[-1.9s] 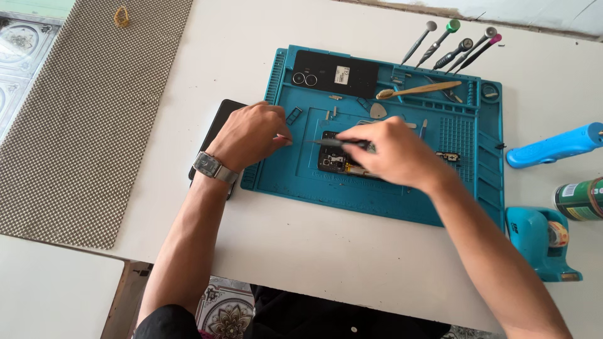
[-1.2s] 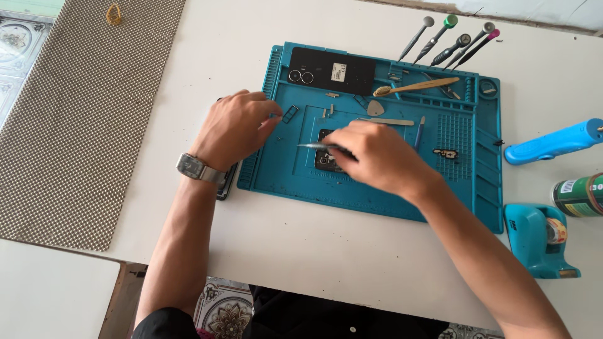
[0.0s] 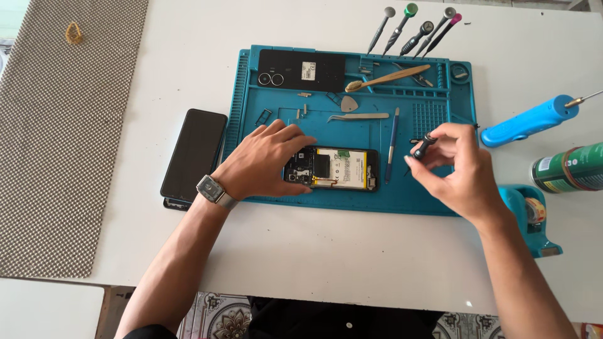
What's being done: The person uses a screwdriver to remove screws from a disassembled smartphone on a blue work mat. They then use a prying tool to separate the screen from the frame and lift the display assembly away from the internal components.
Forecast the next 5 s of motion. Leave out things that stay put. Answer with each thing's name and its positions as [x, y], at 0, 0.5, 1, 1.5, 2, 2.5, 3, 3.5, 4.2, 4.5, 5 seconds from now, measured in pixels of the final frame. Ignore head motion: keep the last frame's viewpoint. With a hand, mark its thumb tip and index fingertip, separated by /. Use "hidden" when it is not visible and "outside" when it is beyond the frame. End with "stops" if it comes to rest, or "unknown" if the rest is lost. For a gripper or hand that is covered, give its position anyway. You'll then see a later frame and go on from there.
dark precision screwdriver: [421, 150] [421, 149] [415, 151] [435, 141] [333, 112] [322, 121] [320, 120] [328, 125] [322, 122] [331, 119] [318, 129]
left hand: [307, 194]/[312, 140] [279, 195]/[285, 132] [290, 183]/[291, 139] [294, 190]/[294, 141] [296, 189]/[295, 139] [300, 189]/[293, 141] [300, 190]/[293, 141] [301, 189]/[294, 140] [300, 189]/[293, 141] [300, 196]/[294, 140] [302, 204]/[296, 136]
right hand: [412, 160]/[437, 135] [411, 162]/[437, 132] [408, 165]/[432, 135] [421, 155]/[456, 125] [330, 123]/[348, 91] [317, 134]/[330, 106] [314, 134]/[328, 107] [308, 128]/[333, 116] [308, 130]/[325, 108] [316, 128]/[336, 112] [325, 144]/[329, 119]

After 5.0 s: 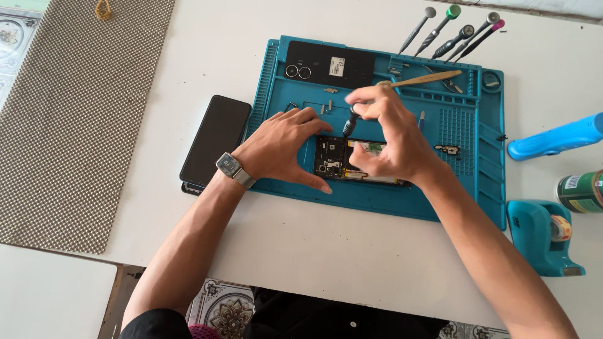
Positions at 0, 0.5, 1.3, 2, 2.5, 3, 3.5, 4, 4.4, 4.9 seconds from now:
dark precision screwdriver: [351, 123] [355, 120] [357, 112] [352, 115] [342, 118] [346, 116] [344, 116] [342, 119] [349, 104] [338, 114]
left hand: [324, 198]/[323, 130] [325, 198]/[325, 130] [336, 160]/[329, 140] [298, 130]/[293, 130] [307, 129]/[301, 129] [310, 131]/[305, 131] [311, 134]/[307, 132] [313, 137]/[308, 136] [325, 152]/[319, 134] [291, 132]/[287, 128]
right hand: [355, 139]/[364, 114] [342, 131]/[363, 108] [357, 111]/[383, 97] [348, 118]/[366, 105] [329, 131]/[347, 107] [342, 127]/[351, 108] [334, 126]/[349, 103] [333, 131]/[350, 106] [346, 108]/[372, 87] [333, 120]/[352, 100]

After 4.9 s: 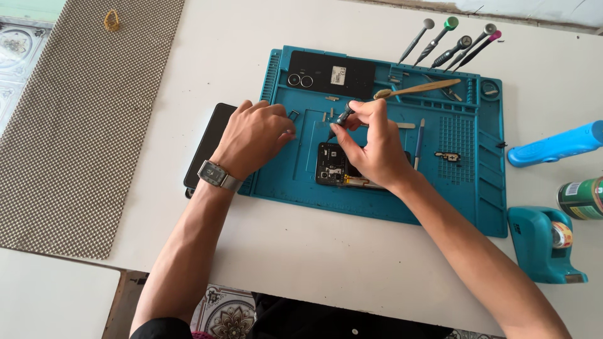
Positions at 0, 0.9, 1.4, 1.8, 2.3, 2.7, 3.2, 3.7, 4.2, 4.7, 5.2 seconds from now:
dark precision screwdriver: [340, 121] [327, 127] [323, 125] [328, 120] [328, 122] [334, 113] [330, 114] [333, 113] [328, 118] [327, 125] [326, 130]
left hand: [294, 139]/[290, 135] [309, 142]/[300, 143] [311, 144]/[308, 143] [311, 143]/[307, 145] [310, 144]/[306, 145] [316, 155]/[313, 141] [311, 159]/[310, 144] [309, 151]/[306, 146] [304, 149]/[306, 141] stops
right hand: [335, 127]/[354, 108] [315, 139]/[331, 119] [326, 134]/[335, 111] [318, 132]/[333, 110] [317, 134]/[330, 108] [329, 117]/[349, 96] [325, 123]/[339, 100] [329, 119]/[348, 97] [321, 128]/[335, 106] [316, 138]/[330, 115] [317, 144]/[331, 119]

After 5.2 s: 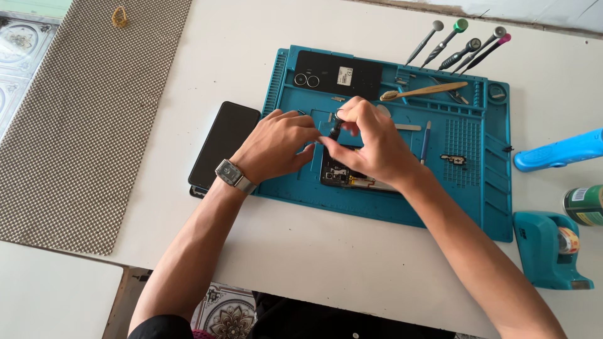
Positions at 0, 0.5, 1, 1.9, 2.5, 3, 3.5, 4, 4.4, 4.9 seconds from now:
dark precision screwdriver: [335, 130] [336, 127] [336, 127] [334, 126] [340, 117] [349, 112] [359, 126] [355, 132] [358, 137] [351, 156]
left hand: [312, 148]/[316, 141] [312, 149]/[318, 144] [312, 149]/[317, 143] [313, 147]/[313, 142] [321, 161]/[317, 150] [326, 156]/[321, 150] [307, 146]/[308, 141] [320, 193]/[322, 141] stops
right hand: [325, 144]/[341, 119] [331, 142]/[339, 118] [327, 139]/[339, 116] [325, 139]/[338, 112] [332, 125]/[352, 101] [341, 117]/[366, 93] [349, 138]/[367, 113] [344, 147]/[360, 122] [344, 149]/[362, 133] [352, 160]/[366, 139]

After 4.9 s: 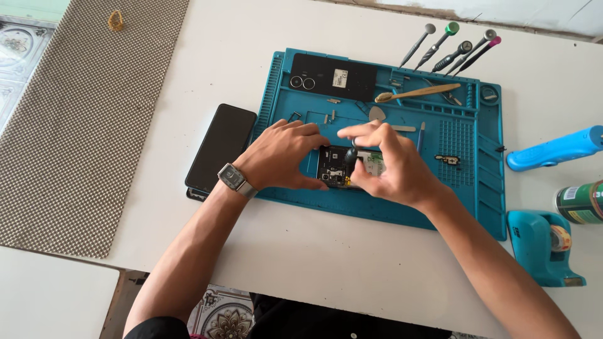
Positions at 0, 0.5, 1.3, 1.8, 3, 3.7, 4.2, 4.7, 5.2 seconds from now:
dark precision screwdriver: [351, 157] [356, 147] [351, 151] [357, 142] [337, 146] [334, 144] [331, 142] stops
left hand: [322, 194]/[323, 145] [323, 193]/[323, 144] [322, 193]/[321, 145] [319, 198]/[322, 142] [299, 129]/[298, 130] [306, 140]/[304, 133] [314, 153]/[319, 142] [320, 178]/[298, 157] [326, 186]/[322, 148]
right hand: [351, 161]/[365, 141] [345, 154]/[365, 136] [350, 155]/[365, 137] [345, 154]/[364, 130] [335, 153]/[352, 131] [326, 156]/[343, 134] [327, 156]/[334, 136] [330, 156]/[339, 141] [329, 155]/[337, 142]

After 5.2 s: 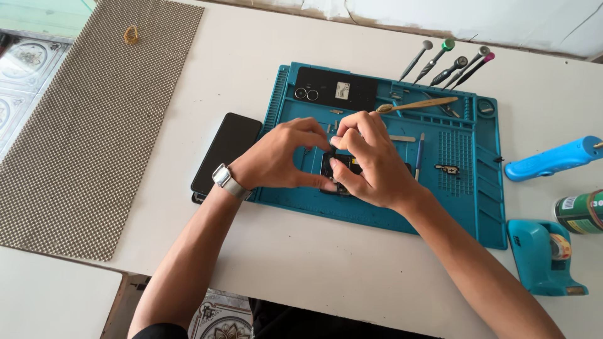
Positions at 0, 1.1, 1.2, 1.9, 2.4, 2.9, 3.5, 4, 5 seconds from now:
dark precision screwdriver: [333, 154] [331, 151] [334, 151] [347, 137] [330, 154] [328, 166] [332, 164] [335, 164] [328, 160]
left hand: [329, 193]/[325, 156] [317, 155]/[279, 151] [319, 157]/[286, 151] [311, 160]/[305, 154] [314, 152]/[307, 148] [315, 151]/[306, 148] [323, 186]/[329, 165] [318, 155]/[287, 157] [317, 127]/[310, 152]
right hand: [332, 163]/[340, 151] [321, 163]/[342, 148] [320, 161]/[340, 144] [339, 140]/[361, 128] [323, 166]/[336, 150] [314, 179]/[331, 162] [335, 182]/[331, 161] [333, 179]/[336, 164] [319, 175]/[326, 152]

